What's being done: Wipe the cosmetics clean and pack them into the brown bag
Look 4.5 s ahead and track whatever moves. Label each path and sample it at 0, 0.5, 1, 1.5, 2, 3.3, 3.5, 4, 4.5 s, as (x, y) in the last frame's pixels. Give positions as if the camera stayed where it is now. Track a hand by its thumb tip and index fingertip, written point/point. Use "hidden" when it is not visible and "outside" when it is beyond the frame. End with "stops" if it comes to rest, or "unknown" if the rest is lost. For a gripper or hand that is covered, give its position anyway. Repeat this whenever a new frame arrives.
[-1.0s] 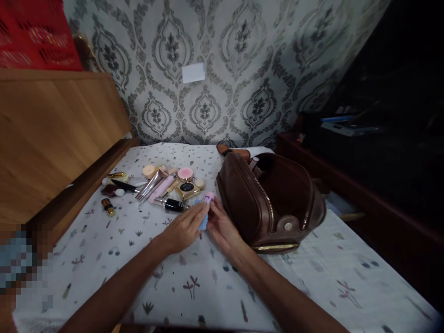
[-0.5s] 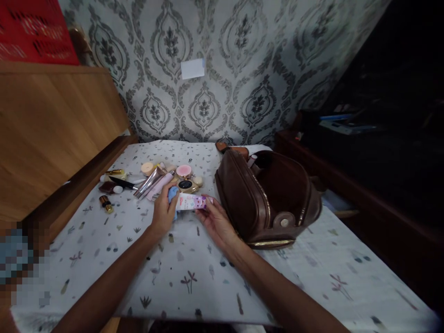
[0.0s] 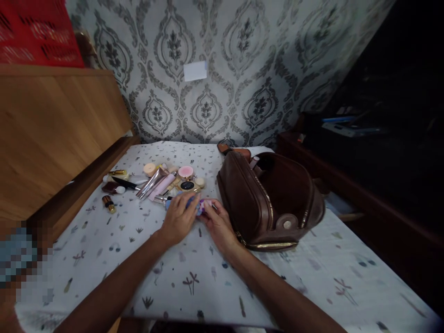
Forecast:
blue wiping cloth: (192, 203) (178, 195) (177, 203) (180, 204) (177, 204) (205, 215) (212, 224) (210, 225) (209, 229)
white and purple tube with pink cap: (201, 205) (195, 206) (193, 207) (200, 208) (196, 209) (234, 204) (240, 212) (236, 259) (233, 264)
left hand: (196, 209)/(203, 194) (184, 191)/(183, 186) (178, 189)/(180, 188) (189, 197)/(187, 191) (185, 192)/(186, 193) (214, 202)/(211, 192) (223, 209)/(222, 200) (214, 225)/(222, 207) (219, 237)/(227, 229)
right hand: (206, 202)/(205, 204) (203, 204)/(202, 200) (195, 215)/(195, 203) (199, 214)/(199, 202) (201, 219)/(199, 206) (255, 213)/(248, 191) (235, 223)/(236, 200) (242, 226)/(219, 244) (238, 233)/(214, 257)

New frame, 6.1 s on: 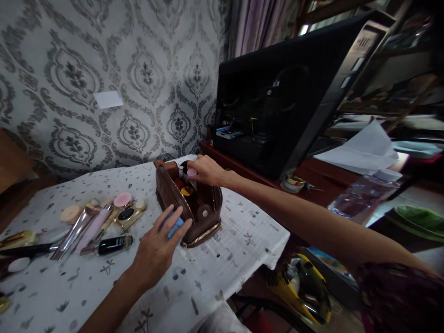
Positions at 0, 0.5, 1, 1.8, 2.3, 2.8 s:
blue wiping cloth: (173, 224) (174, 226) (174, 226) (135, 232) (135, 242) (175, 212)
left hand: (166, 234)/(190, 220) (165, 234)/(189, 220) (162, 236)/(189, 220) (133, 234)/(142, 219) (136, 242)/(143, 225) (177, 227)/(195, 217)
right hand: (191, 174)/(191, 171) (191, 172)/(192, 173) (190, 167)/(190, 170) (169, 249)/(179, 255) (184, 211)/(178, 210) (186, 211)/(179, 209)

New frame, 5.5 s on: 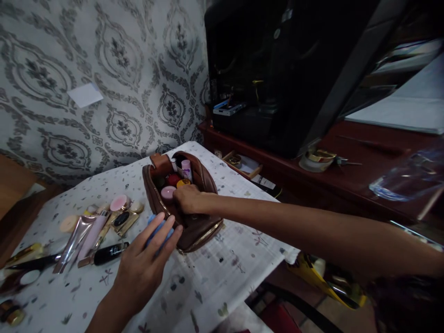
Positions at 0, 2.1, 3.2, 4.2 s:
right hand: (180, 205)/(179, 202) (189, 209)/(183, 206) (185, 197)/(184, 191) (188, 214)/(180, 209)

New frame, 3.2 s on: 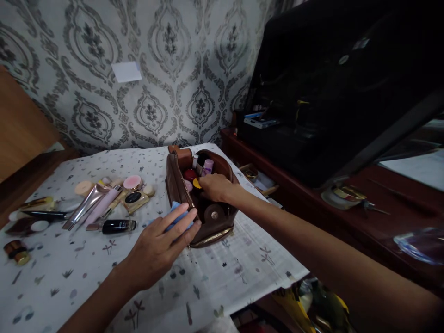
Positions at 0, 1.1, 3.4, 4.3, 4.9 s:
right hand: (203, 194)/(201, 188) (203, 211)/(194, 203) (192, 180)/(189, 176) (188, 184)/(182, 177) (186, 186)/(184, 184)

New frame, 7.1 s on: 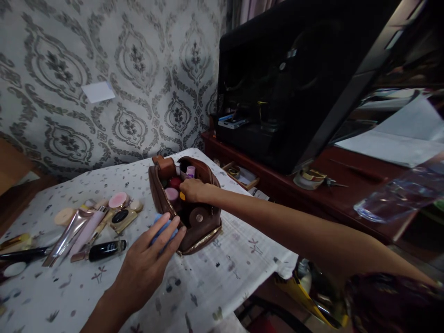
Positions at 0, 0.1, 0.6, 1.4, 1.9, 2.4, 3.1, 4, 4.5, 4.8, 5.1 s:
blue wiping cloth: (164, 230) (164, 230) (164, 228) (163, 225) (162, 226) (162, 225) (147, 244) (105, 243) (105, 241) (103, 240) (80, 249)
left hand: (159, 245)/(183, 229) (160, 245)/(184, 230) (159, 245)/(183, 230) (159, 247)/(182, 230) (157, 247)/(182, 231) (160, 246)/(183, 230) (143, 254)/(164, 234) (111, 239)/(112, 231) (111, 239)/(112, 231) (107, 239)/(110, 230) (85, 239)/(92, 234)
right hand: (186, 198)/(184, 194) (186, 198)/(184, 194) (183, 195)/(181, 192) (183, 200)/(186, 193) (186, 197)/(187, 193) (179, 164)/(190, 178) (145, 302)/(164, 299) (115, 288)/(129, 282) (118, 283)/(132, 280) (122, 274)/(135, 277) (124, 267)/(139, 276)

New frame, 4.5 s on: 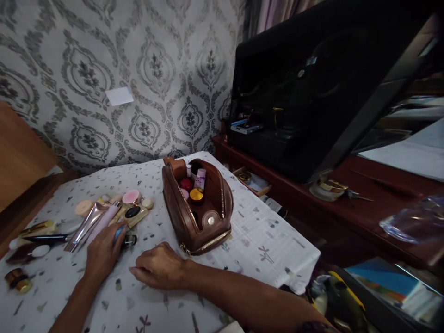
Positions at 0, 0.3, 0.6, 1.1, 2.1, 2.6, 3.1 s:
blue wiping cloth: (119, 234) (117, 233) (97, 239) (84, 236) (95, 240) (90, 242) (85, 245)
shiny metallic cosmetic tube: (86, 226) (86, 226) (86, 226) (86, 226) (86, 226) (88, 221) (95, 220)
left hand: (124, 232)/(125, 225) (120, 232)/(123, 224) (101, 230)/(107, 226) (81, 231)/(87, 225) (100, 234)/(106, 230) (86, 233)/(92, 228) (90, 233)/(98, 231)
right hand: (129, 274)/(141, 274) (133, 266)/(145, 271) (136, 260)/(149, 270) (134, 259)/(151, 265) stops

